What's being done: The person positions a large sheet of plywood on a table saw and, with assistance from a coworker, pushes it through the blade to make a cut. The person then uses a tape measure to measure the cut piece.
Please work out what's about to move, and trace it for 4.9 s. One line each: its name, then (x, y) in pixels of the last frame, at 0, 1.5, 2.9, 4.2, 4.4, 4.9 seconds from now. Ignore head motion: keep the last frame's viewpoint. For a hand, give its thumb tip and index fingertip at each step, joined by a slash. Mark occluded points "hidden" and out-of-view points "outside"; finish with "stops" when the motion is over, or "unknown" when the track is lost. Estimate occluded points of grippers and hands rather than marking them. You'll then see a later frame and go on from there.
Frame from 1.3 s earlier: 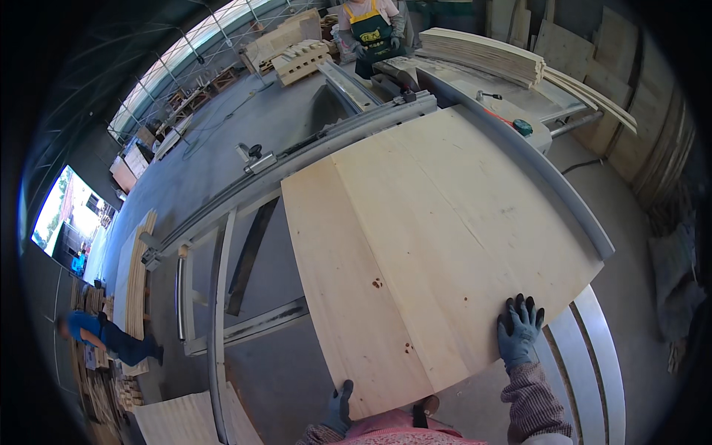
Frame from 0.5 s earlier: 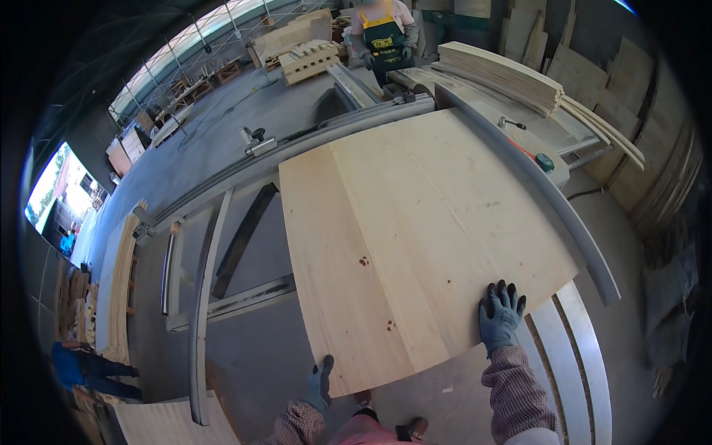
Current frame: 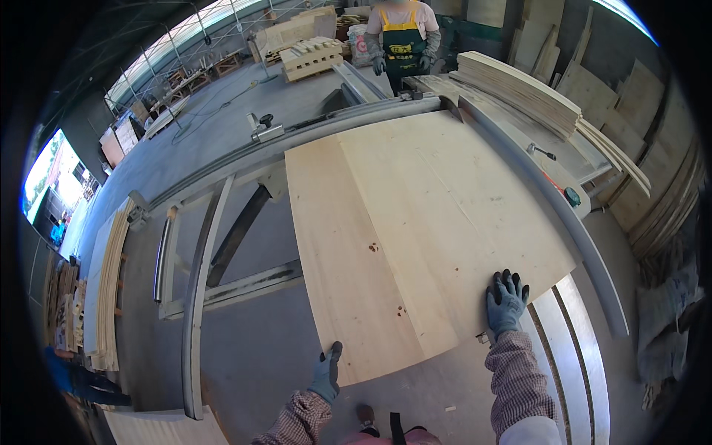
large plywood sheet: (421, 226) (428, 236) (401, 257) (396, 268) (396, 270) (396, 261)
left hand: (340, 343)/(334, 345) (328, 338)/(328, 338) (339, 371)/(339, 371) (354, 399)/(349, 395) (352, 398)/(348, 397) (344, 403)/(345, 409)
right hand: (490, 291)/(498, 274) (484, 288)/(493, 271) (484, 313)/(493, 294) (494, 328)/(501, 304) (492, 322)/(502, 305) (492, 316)/(505, 297)

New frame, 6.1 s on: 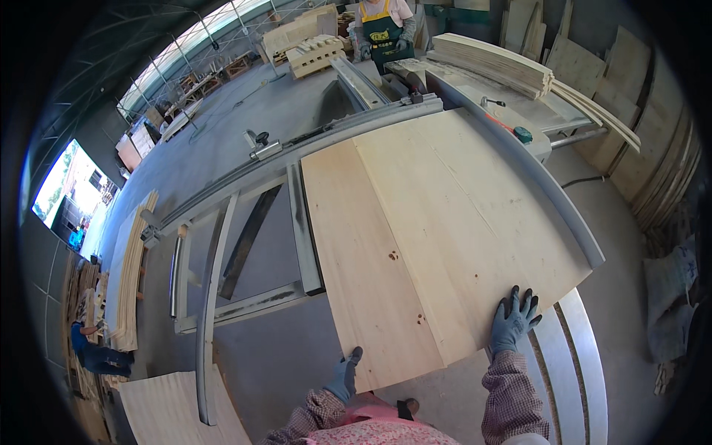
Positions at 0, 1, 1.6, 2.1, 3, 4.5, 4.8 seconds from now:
large plywood sheet: (434, 237) (434, 234) (431, 240) (436, 241) (428, 253) (406, 296) (410, 297)
left hand: (355, 350)/(358, 360) (359, 344)/(357, 348) (363, 352)/(361, 346) (354, 356)/(351, 348) (353, 350)/(353, 341) (346, 395)/(344, 386) (347, 398)/(344, 390)
right hand: (505, 305)/(518, 290) (505, 300)/(516, 284) (508, 297)/(518, 282) (501, 301)/(512, 287) (500, 299)/(511, 284) (483, 350)/(497, 333) (484, 354)/(499, 337)

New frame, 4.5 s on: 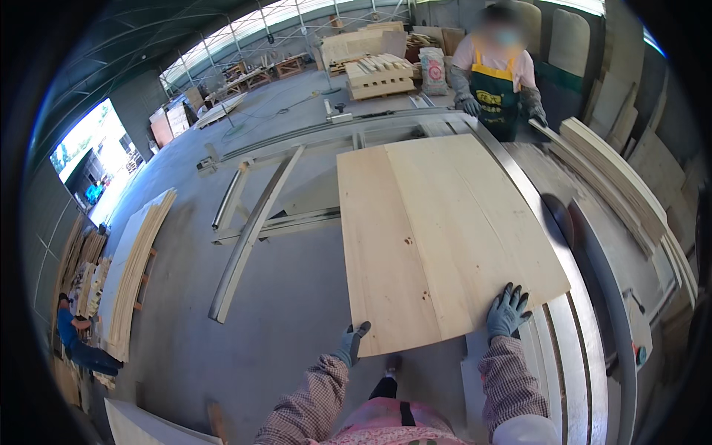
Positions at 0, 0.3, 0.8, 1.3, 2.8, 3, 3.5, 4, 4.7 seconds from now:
large plywood sheet: (441, 231) (444, 234) (444, 234) (446, 229) (472, 191) stops
left hand: (367, 324)/(365, 321) (367, 328)/(363, 325) (371, 335)/(366, 334) (372, 327)/(364, 325) (415, 265)/(412, 273) (417, 266)/(413, 273) (421, 265)/(419, 268) (421, 268)/(417, 270) (412, 264)/(407, 268)
right hand: (498, 298)/(511, 284) (500, 300)/(514, 286) (509, 309)/(519, 291) (511, 311)/(522, 292) (515, 248)/(521, 237) (516, 249)/(522, 236) (517, 250)/(524, 237) (517, 251)/(525, 237) (511, 249)/(519, 238)

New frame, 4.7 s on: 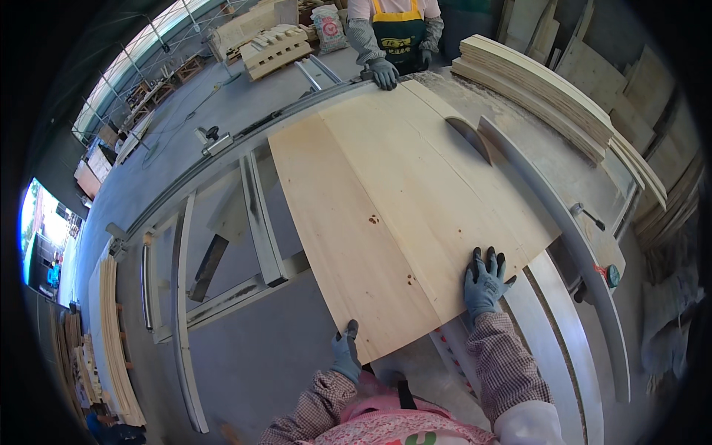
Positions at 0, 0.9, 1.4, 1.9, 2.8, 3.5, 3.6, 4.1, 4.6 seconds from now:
large plywood sheet: (400, 208) (395, 227) (393, 267) (388, 262) (392, 250) (395, 238) (395, 234) (404, 197) (406, 194)
left hand: (353, 321)/(350, 320) (354, 327)/(352, 327) (360, 371)/(358, 366) (356, 369)/(356, 364) (345, 367)/(358, 363) (340, 339)/(349, 338) (338, 336)/(345, 334) (351, 279)/(364, 282) (359, 271)/(371, 274)
right hand: (470, 270)/(478, 251) (473, 277)/(482, 258) (475, 323)/(484, 303) (472, 318)/(481, 298) (477, 320)/(485, 300) (482, 321)/(487, 296) (482, 316)/(487, 292) (487, 268)/(492, 247) (469, 267)/(478, 248)

